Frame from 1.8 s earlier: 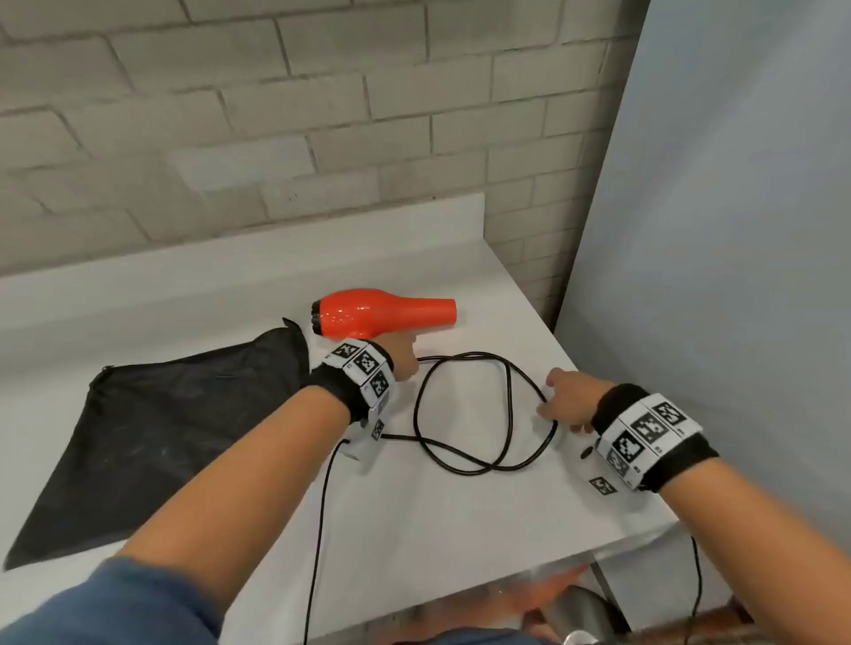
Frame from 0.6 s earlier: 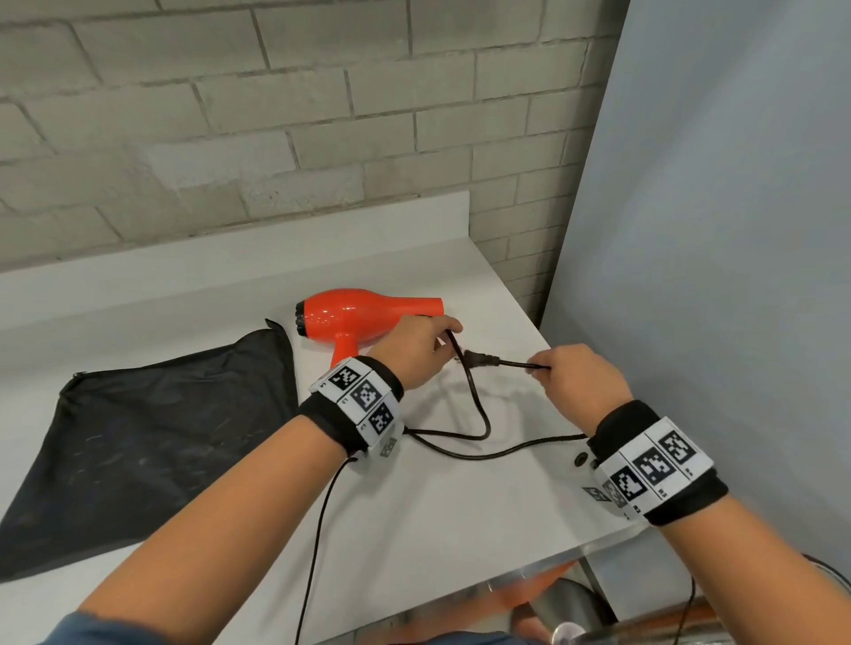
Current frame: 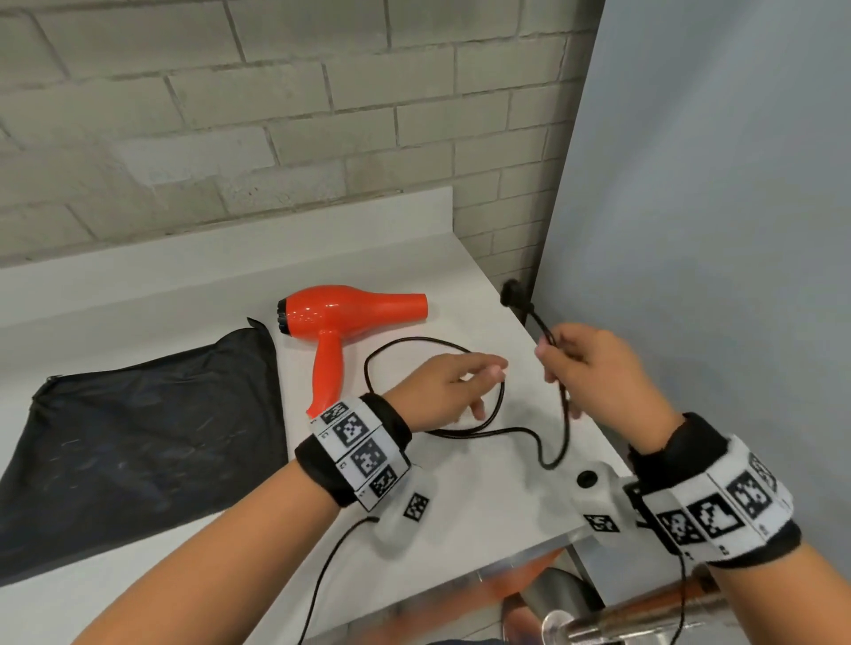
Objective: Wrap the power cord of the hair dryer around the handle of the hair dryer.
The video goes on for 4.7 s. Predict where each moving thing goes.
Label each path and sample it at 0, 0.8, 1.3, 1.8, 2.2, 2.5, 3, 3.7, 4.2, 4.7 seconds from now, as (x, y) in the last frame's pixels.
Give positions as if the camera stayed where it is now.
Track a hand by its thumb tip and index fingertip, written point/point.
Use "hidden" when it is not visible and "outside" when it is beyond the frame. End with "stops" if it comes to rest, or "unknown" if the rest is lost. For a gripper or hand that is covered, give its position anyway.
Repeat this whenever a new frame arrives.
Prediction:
orange hair dryer: (332, 315) (332, 315) (332, 315) (332, 315) (332, 315) (329, 314) (316, 303) (344, 385) (351, 375) (348, 359)
black power cord with plug: (495, 396) (435, 385) (456, 351) (463, 384) (450, 382) (453, 379) (467, 371) (450, 330) (450, 308) (397, 239)
left hand: (498, 366)/(509, 363) (395, 304)/(419, 315) (386, 277)/(401, 287) (394, 422)/(400, 425) (338, 370)/(323, 357) (341, 388)/(318, 388) (350, 328)/(347, 338) (296, 275)/(332, 309) (376, 231)/(368, 261) (324, 193)/(351, 188)
right hand: (538, 341)/(539, 360) (489, 385)/(467, 378) (518, 430)/(525, 437) (512, 439)/(517, 417) (461, 419)/(458, 408) (476, 387)/(476, 383) (388, 463)/(382, 422) (345, 315)/(338, 289) (339, 304)/(324, 286) (417, 223)/(410, 246)

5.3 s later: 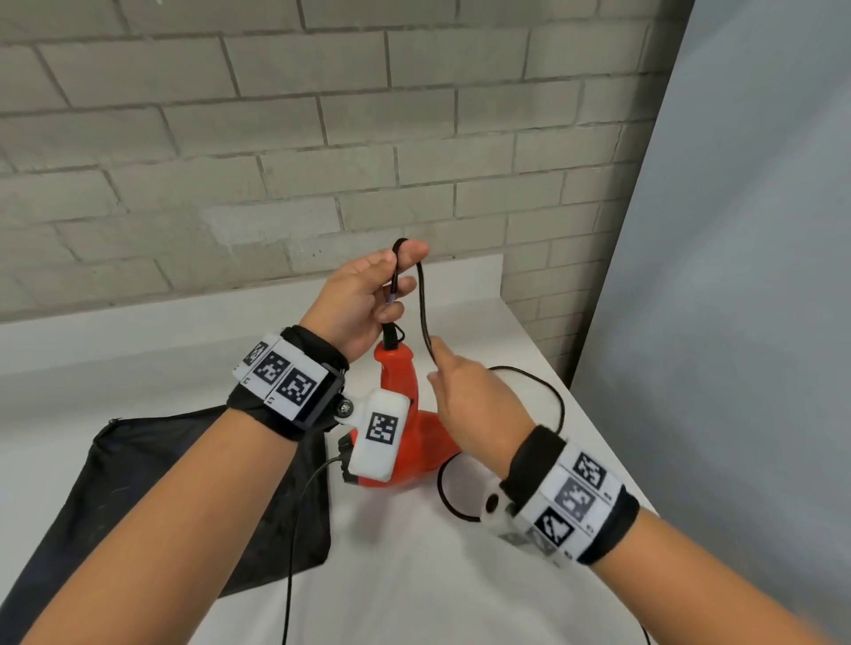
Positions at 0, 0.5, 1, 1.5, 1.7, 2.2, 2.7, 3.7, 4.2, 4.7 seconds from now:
orange hair dryer: (412, 439) (418, 442) (419, 442) (420, 440) (414, 439) (422, 446) (418, 447) (420, 444) (424, 456) (423, 466)
black power cord with plug: (425, 319) (428, 308) (434, 320) (417, 295) (397, 297) (427, 315) (429, 316) (403, 288) (430, 306) (441, 312)
left hand: (393, 255)/(419, 247) (428, 276)/(448, 257) (424, 275)/(454, 303) (395, 268)/(433, 261) (385, 259)/(409, 247) (424, 262)/(457, 317) (418, 271)/(446, 305) (387, 265)/(413, 255) (425, 264)/(458, 303) (425, 252)/(455, 304)
right hand: (427, 370)/(421, 329) (440, 310)/(425, 304) (444, 267)/(436, 288) (440, 357)/(422, 308) (422, 399)/(410, 392) (435, 288)/(430, 287) (446, 283)/(436, 302) (459, 382)/(447, 361) (441, 301)/(437, 290) (431, 267)/(431, 271)

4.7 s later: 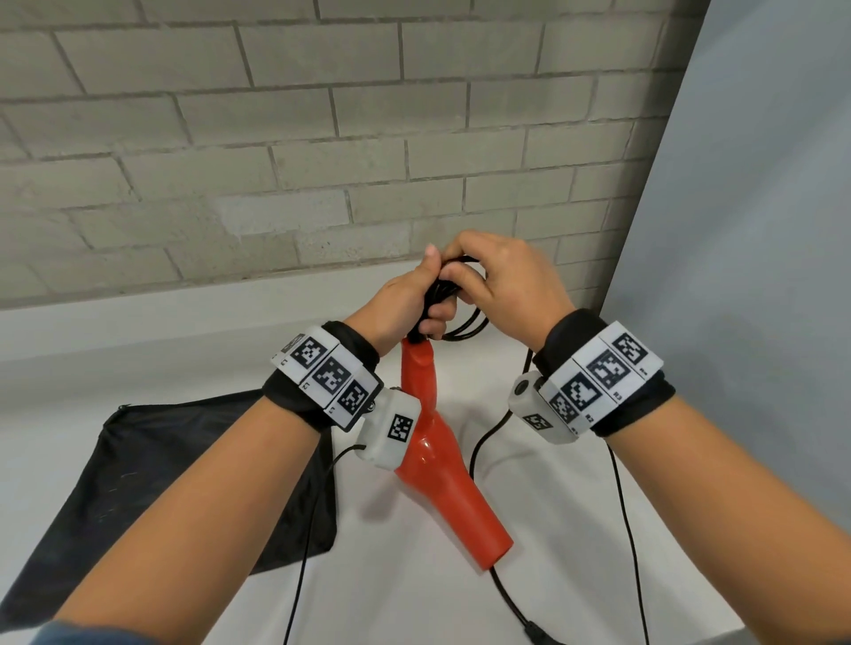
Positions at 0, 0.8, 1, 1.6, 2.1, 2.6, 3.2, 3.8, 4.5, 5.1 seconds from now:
orange hair dryer: (431, 455) (428, 455) (432, 460) (425, 453) (432, 458) (434, 465) (433, 474) (440, 468) (447, 460) (437, 455)
black power cord with plug: (452, 303) (448, 300) (450, 299) (438, 295) (461, 309) (466, 320) (465, 326) (483, 319) (485, 310) (462, 309)
left hand: (438, 243)/(467, 296) (427, 266)/(439, 273) (432, 287)/(439, 272) (406, 275)/(432, 257) (431, 286)/(445, 254) (437, 293)/(452, 267) (442, 301)/(457, 277) (450, 294)/(461, 275) (458, 288)/(473, 262) (439, 279)/(459, 274)
right hand: (444, 258)/(443, 262) (452, 263)/(455, 291) (456, 259)/(453, 282) (458, 277)/(447, 290) (515, 359)/(530, 327) (521, 589)/(555, 566) (602, 509)/(615, 530) (513, 321)/(528, 313) (473, 299)/(464, 281) (468, 361)/(464, 325)

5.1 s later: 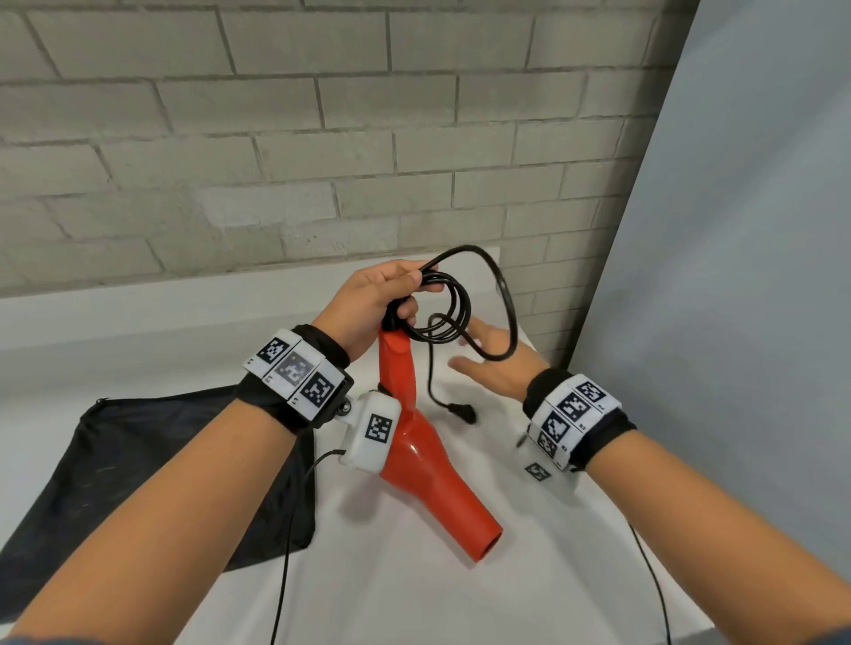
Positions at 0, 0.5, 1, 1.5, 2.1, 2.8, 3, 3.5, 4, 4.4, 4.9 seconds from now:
black power cord with plug: (444, 306) (429, 308) (440, 306) (434, 306) (435, 313) (435, 305) (420, 304) (423, 305) (431, 305) stops
left hand: (420, 275)/(439, 271) (400, 276)/(422, 272) (416, 277)/(441, 268) (421, 281)/(442, 269) (416, 292)/(442, 278) (423, 272)/(438, 290) (404, 263)/(427, 275) (413, 262)/(437, 272) (420, 275)/(433, 265) stops
right hand: (450, 358)/(448, 322) (484, 369)/(492, 375) (446, 336)/(438, 344) (458, 289)/(430, 298) (464, 310)/(442, 324) (448, 252)/(442, 272) (443, 311)/(434, 314) (436, 337)/(429, 309) (441, 319)/(431, 308) (487, 405)/(479, 391) (487, 399)/(487, 392)

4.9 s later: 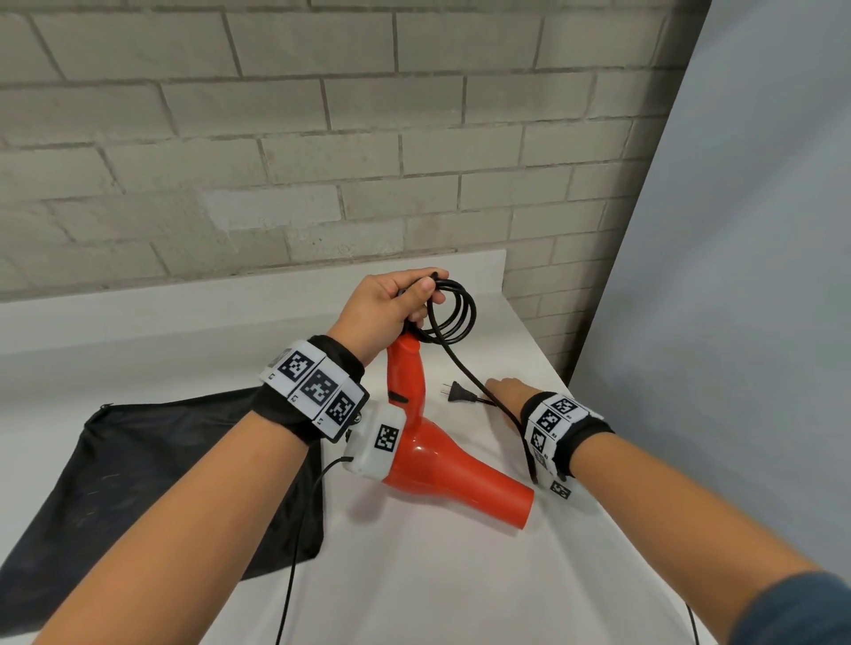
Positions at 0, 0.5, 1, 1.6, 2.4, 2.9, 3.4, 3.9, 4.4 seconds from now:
orange hair dryer: (422, 456) (421, 454) (414, 475) (426, 439) (412, 440) stops
left hand: (428, 280)/(447, 271) (423, 274)/(440, 263) (427, 278)/(442, 267) (444, 285)/(464, 256) (405, 280)/(430, 269) (414, 278)/(439, 269) (417, 277)/(442, 291) (416, 288)/(436, 277) (428, 290)/(444, 276)
right hand: (496, 404)/(496, 397) (529, 291)/(518, 296) (480, 315)/(477, 316) (457, 299)/(467, 252) (521, 387)/(509, 392) (426, 339)/(421, 334) (490, 361)/(488, 365) (432, 346)/(419, 339) (463, 246)/(455, 254)

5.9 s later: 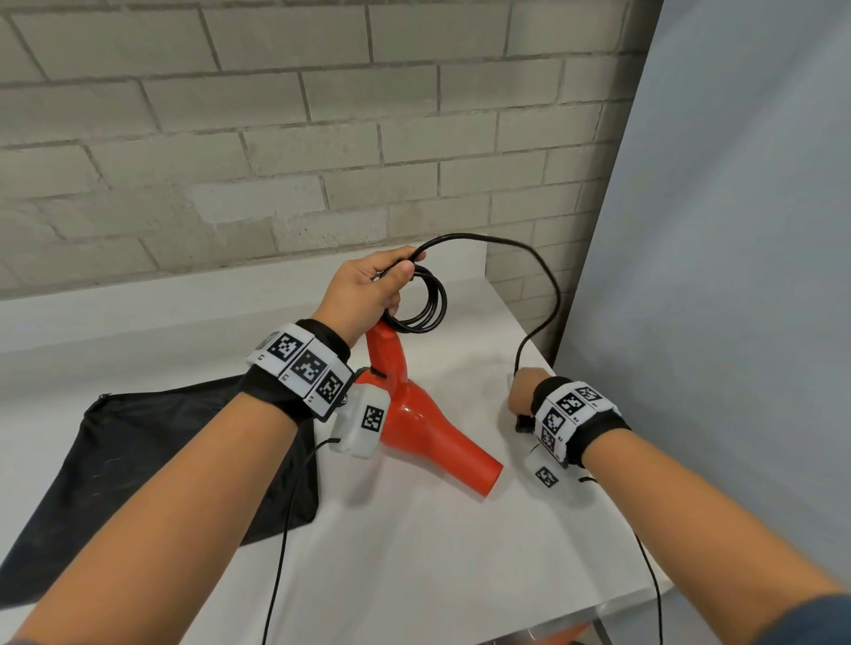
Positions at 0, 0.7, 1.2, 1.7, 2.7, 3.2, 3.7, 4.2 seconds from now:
orange hair dryer: (408, 418) (406, 413) stops
black power cord with plug: (423, 295) (423, 305) (421, 300) (422, 300) (413, 305) (404, 301) (407, 297) (414, 289)
left hand: (408, 263)/(420, 244) (406, 257)/(418, 244) (414, 259)/(430, 241) (408, 247)/(428, 240) (394, 254)/(415, 256) (401, 245)/(418, 258) (418, 267)/(424, 258) (418, 267)/(432, 249)
right hand: (513, 394)/(519, 387) (420, 307)/(432, 303) (416, 287)/(414, 256) (467, 360)/(468, 355) (479, 360)/(480, 351) (423, 310)/(424, 330) (446, 227)/(436, 240) (435, 227)/(426, 230)

